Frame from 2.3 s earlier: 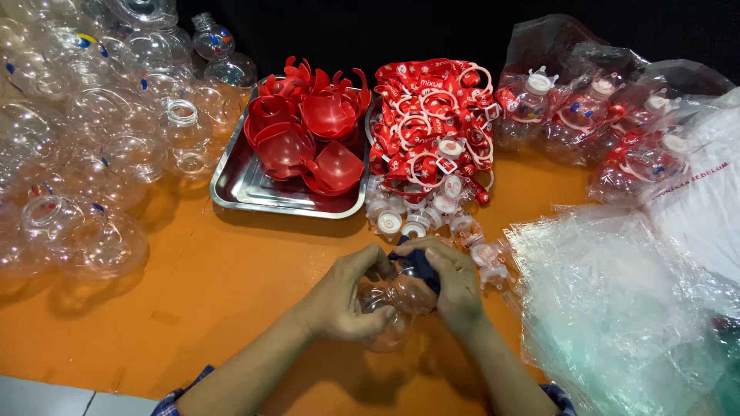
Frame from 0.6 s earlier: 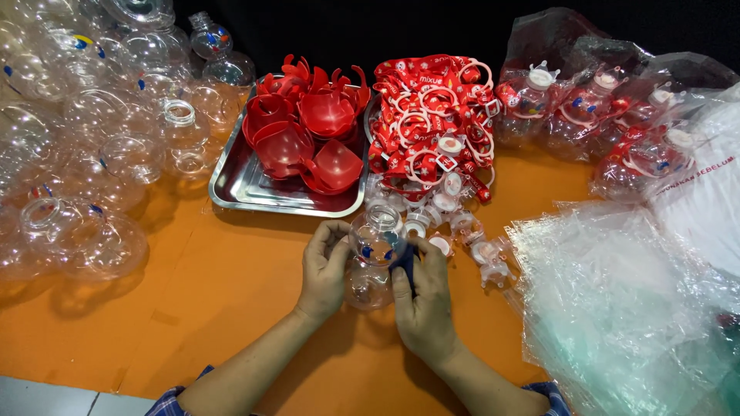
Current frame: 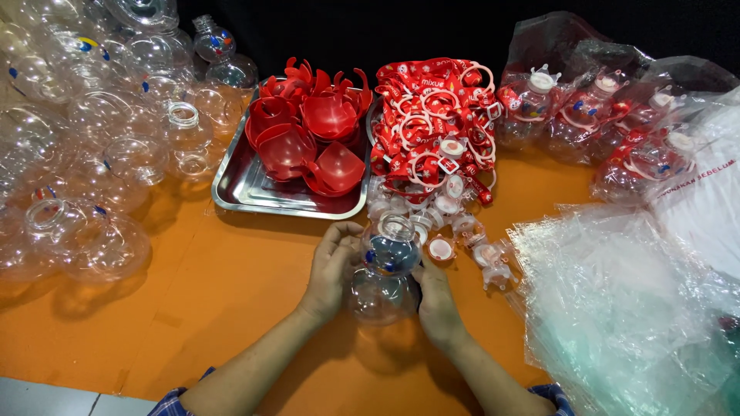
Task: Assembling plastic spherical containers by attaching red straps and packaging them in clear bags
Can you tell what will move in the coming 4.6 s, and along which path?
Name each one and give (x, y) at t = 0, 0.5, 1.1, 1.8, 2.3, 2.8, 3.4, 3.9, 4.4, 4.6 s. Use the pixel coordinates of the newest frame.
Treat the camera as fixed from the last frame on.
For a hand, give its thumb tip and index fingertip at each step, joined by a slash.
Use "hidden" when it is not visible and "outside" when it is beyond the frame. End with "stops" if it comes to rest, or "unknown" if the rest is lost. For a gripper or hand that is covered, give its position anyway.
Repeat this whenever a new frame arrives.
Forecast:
clear snowman-shaped plastic bottle: (385, 269) (384, 270) (379, 274) (393, 257) (383, 250) (377, 255) (376, 251) (394, 260) (368, 247) (384, 249)
dark blue cloth: (413, 283) (411, 290) (413, 290) (419, 261) (412, 262) (417, 258) (409, 256) (422, 252) (382, 242) (411, 242)
left hand: (356, 250)/(360, 233) (356, 251)/(363, 226) (357, 240)/(374, 225) (385, 270)/(369, 220) (376, 251)/(364, 233) (362, 246)/(378, 231) (367, 246)/(376, 226) (400, 287)/(385, 227) (374, 268)/(373, 233) (388, 282)/(371, 220)
right hand: (409, 263)/(380, 254) (408, 271)/(384, 259) (408, 265)/(378, 256) (410, 262)/(397, 252) (404, 273)/(404, 253) (423, 265)/(411, 248) (410, 273)/(405, 252) (446, 253)/(425, 245) (378, 290)/(376, 246) (390, 275)/(410, 221)

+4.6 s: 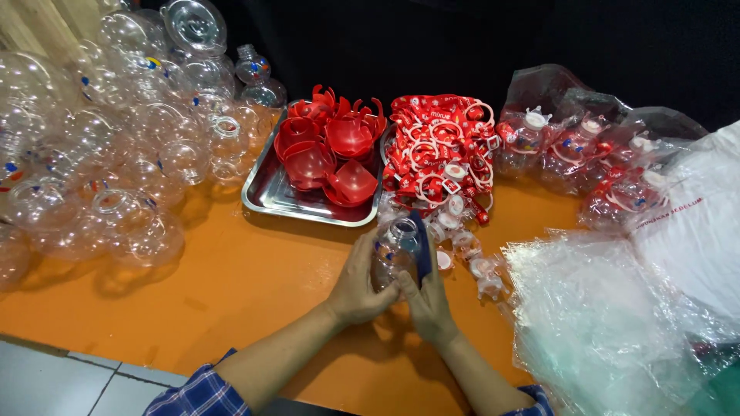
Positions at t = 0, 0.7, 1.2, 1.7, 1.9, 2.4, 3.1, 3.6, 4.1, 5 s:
clear snowman-shaped plastic bottle: (394, 254) (379, 248) (388, 250) (358, 251) stops
dark blue cloth: (421, 245) (404, 245) (408, 255) (391, 264) (392, 262) (394, 265) (393, 266) (395, 266) (396, 266) (465, 240)
red plastic cape shell: (354, 183) (354, 183) (354, 183) (354, 183) (354, 183) (354, 183) (354, 179) (362, 179) (359, 168) (446, 247)
left hand: (400, 278)/(388, 225) (402, 265)/(362, 215) (402, 268)/(370, 219) (373, 272)/(342, 217) (350, 250)/(325, 203) (348, 192)/(344, 166) (350, 202)/(342, 201) (385, 193)/(349, 192) (361, 167)/(360, 185) (449, 224)/(445, 243)
right hand: (402, 271)/(421, 228) (399, 267)/(398, 235) (388, 272)/(403, 236) (397, 271)/(386, 247) (403, 264)/(389, 253) (404, 263)/(393, 256) (403, 262)/(391, 258) (404, 264)/(393, 258) (405, 263)/(395, 251) (472, 247)/(475, 221)

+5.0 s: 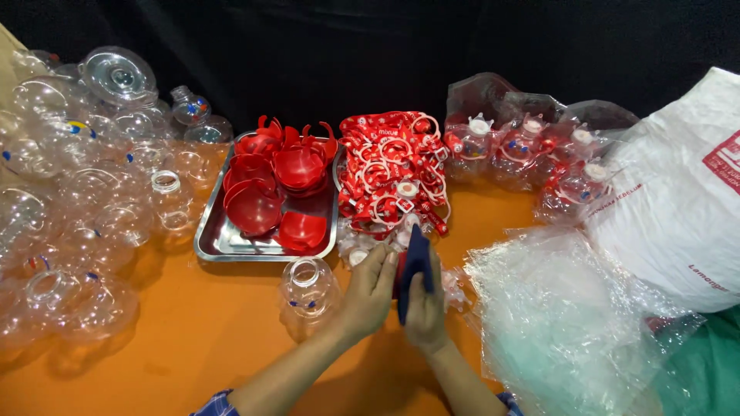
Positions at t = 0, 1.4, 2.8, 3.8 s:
dark blue cloth: (415, 266) (421, 254) (414, 257) (385, 251)
red plastic cape shell: (400, 273) (390, 253) (393, 267) (375, 251)
left hand: (395, 255)/(394, 274) (383, 268)/(386, 284) (381, 266)/(386, 284) (371, 248)/(380, 259)
right hand: (420, 274)/(424, 244) (421, 264)/(429, 242) (421, 265)/(418, 239) (382, 271)/(377, 238)

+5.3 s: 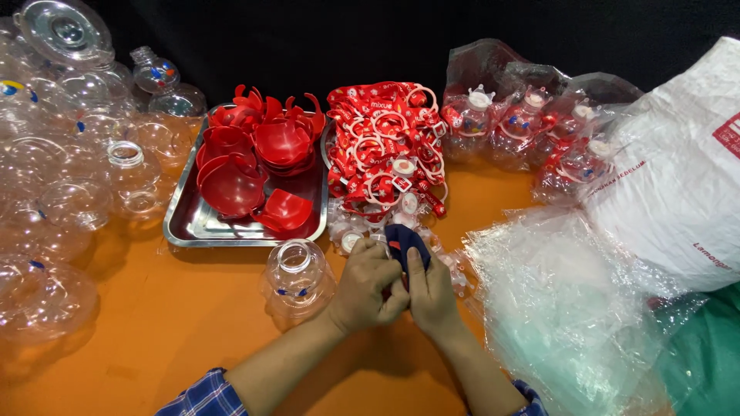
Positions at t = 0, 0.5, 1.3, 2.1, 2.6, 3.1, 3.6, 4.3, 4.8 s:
dark blue cloth: (408, 247) (405, 249) (406, 237) (455, 234) (387, 276) (388, 282) (380, 279) (386, 282) (391, 266)
red plastic cape shell: (395, 252) (384, 259) (387, 242) (413, 248) (381, 267) (377, 273) (376, 272) (376, 278) (380, 285)
left hand: (396, 282)/(385, 290) (373, 234)/(368, 269) (366, 231)/(385, 239) (388, 237)/(397, 258) (375, 225)/(397, 237) (376, 239)/(405, 251) (372, 238)/(388, 253) (366, 247)/(386, 253) (367, 244)/(390, 248)
right hand: (412, 249)/(403, 267) (406, 265)/(411, 236) (398, 258)/(402, 223) (448, 232)/(439, 219) (387, 279)/(381, 277) (381, 289)/(376, 259) (392, 289)/(373, 271) (385, 295)/(374, 276) (392, 282)/(397, 259)

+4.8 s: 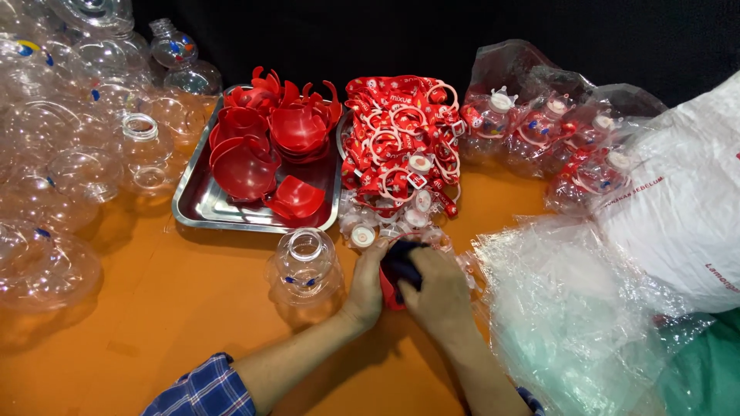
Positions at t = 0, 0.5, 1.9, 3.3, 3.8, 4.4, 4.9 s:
dark blue cloth: (401, 265) (396, 295) (398, 270) (397, 283) (404, 269) (406, 274) (400, 283)
left hand: (380, 241)/(402, 247) (389, 244)/(416, 251) (391, 240)/(409, 251) (385, 246)/(404, 253) (391, 247)/(406, 244) (391, 247)/(413, 250) (386, 255)/(398, 245)
right hand: (401, 281)/(408, 259) (397, 309)/(387, 308) (388, 293)/(382, 270) (387, 303)/(383, 292) (403, 291)/(407, 283) (412, 298)/(405, 268) (392, 302)/(384, 286)

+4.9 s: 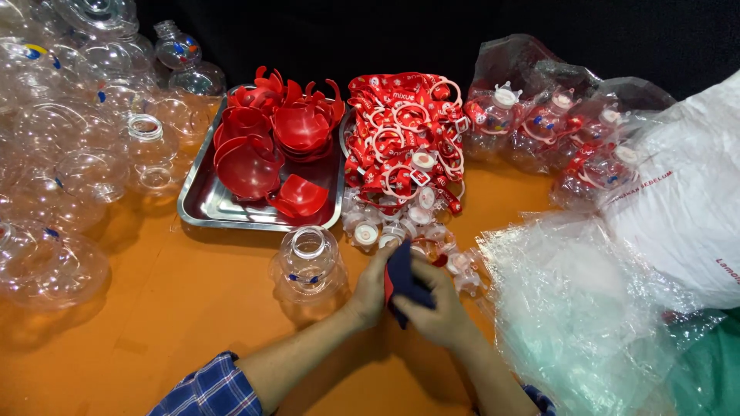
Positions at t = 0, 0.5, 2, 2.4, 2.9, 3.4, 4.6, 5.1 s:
dark blue cloth: (405, 280) (416, 262) (409, 280) (430, 254) (420, 263) (407, 274) (420, 240) (481, 247)
red plastic cape shell: (390, 281) (398, 291) (398, 284) (406, 289) (403, 287) (393, 283) (404, 260) (435, 254)
left hand: (390, 252)/(403, 242) (396, 248)/(416, 248) (397, 246)/(413, 250) (399, 250)/(421, 242) (394, 241)/(411, 245) (392, 246)/(404, 258) (409, 243)/(425, 244) (438, 277)/(438, 257)
right hand: (396, 299)/(389, 282) (403, 271)/(411, 262) (419, 304)/(412, 288) (417, 259)/(428, 249) (420, 289)/(426, 254) (400, 287)/(396, 271) (410, 260)/(402, 225) (479, 236)/(456, 245)

